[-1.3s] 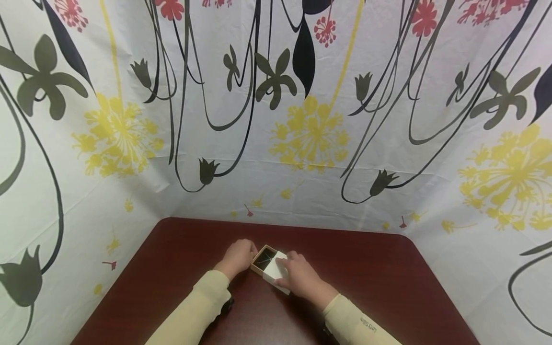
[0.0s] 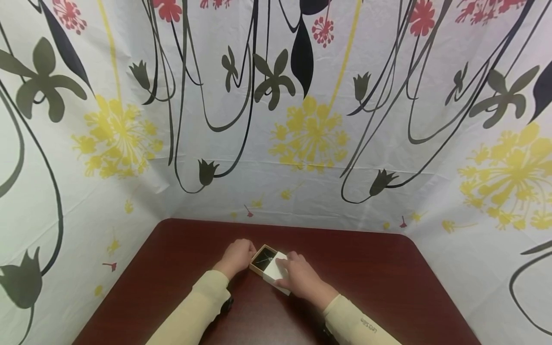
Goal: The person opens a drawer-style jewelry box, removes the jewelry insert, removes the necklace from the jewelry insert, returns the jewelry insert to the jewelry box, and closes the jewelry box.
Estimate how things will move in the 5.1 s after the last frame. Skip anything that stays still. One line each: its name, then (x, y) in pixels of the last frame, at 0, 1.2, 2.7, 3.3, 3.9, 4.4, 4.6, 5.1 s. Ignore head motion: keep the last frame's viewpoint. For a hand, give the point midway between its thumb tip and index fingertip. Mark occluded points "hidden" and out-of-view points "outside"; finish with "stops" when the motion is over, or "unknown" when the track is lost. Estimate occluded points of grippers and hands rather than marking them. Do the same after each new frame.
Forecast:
silver pendant necklace: (267, 258) (267, 258) (264, 256) (263, 256) (260, 254) stops
left hand: (255, 255) (253, 254) (251, 252) (251, 251) (248, 250) (247, 249) stops

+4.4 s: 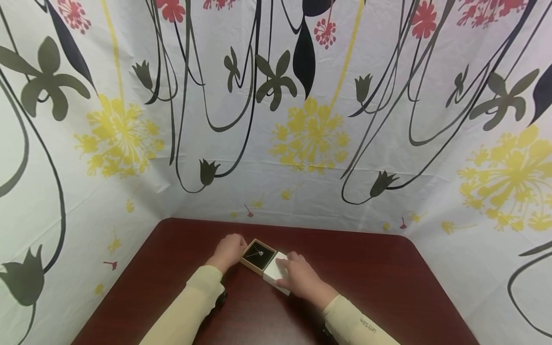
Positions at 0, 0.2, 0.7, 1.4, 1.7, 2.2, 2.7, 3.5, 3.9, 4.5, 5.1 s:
right hand: (281, 273) (281, 272) (281, 273) (278, 260) (271, 254) (263, 253) (262, 259) stops

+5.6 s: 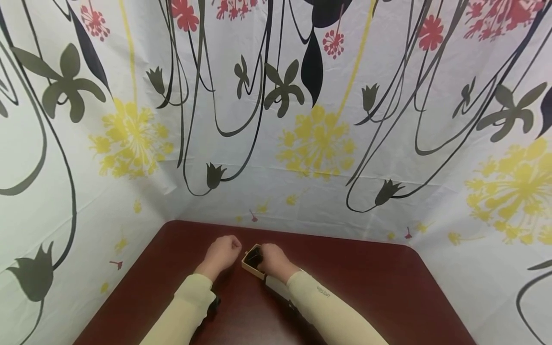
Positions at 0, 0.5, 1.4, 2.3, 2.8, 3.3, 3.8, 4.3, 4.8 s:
black jewelry insert: (254, 257) (255, 254) (261, 251) (265, 247) (269, 244) (272, 246) (274, 249) stops
silver pendant necklace: hidden hidden (260, 249) (264, 244) (267, 241) (271, 243) (271, 246) stops
left hand: (244, 248) (244, 247) (251, 243) (251, 241) (253, 240) (254, 239) (263, 234) (279, 247) (279, 250)
right hand: (266, 263) (267, 257) (271, 251) (273, 246) (276, 245) (279, 248) (281, 251) stops

